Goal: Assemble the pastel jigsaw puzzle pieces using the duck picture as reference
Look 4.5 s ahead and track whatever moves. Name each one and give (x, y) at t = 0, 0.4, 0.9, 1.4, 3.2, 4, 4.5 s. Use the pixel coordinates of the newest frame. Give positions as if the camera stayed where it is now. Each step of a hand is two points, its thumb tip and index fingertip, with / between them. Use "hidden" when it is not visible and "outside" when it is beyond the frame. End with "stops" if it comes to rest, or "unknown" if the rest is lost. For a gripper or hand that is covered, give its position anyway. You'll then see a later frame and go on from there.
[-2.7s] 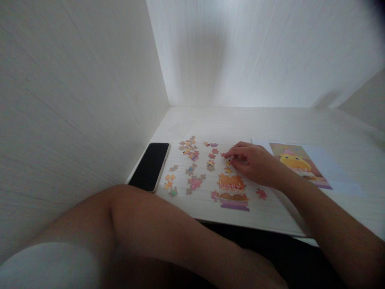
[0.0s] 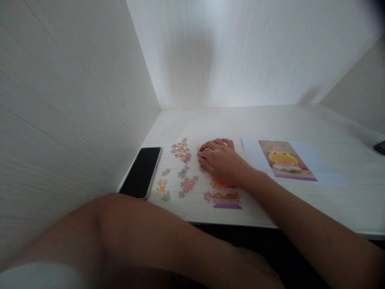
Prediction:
right hand: (201, 159)/(200, 161) (203, 161)/(197, 162) (208, 163)/(199, 167) (205, 163)/(197, 166) (207, 183)/(196, 183) (208, 180)/(203, 182) (209, 182)/(201, 183)

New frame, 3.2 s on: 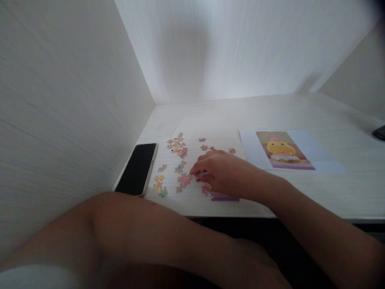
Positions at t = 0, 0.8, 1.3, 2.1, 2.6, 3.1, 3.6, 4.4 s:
right hand: (203, 177)/(192, 178) (204, 175)/(199, 176) (205, 176)/(197, 177) (214, 175)/(200, 172) (214, 179)/(198, 176) (211, 178)/(204, 175) (216, 169)/(205, 170) (220, 161)/(217, 158)

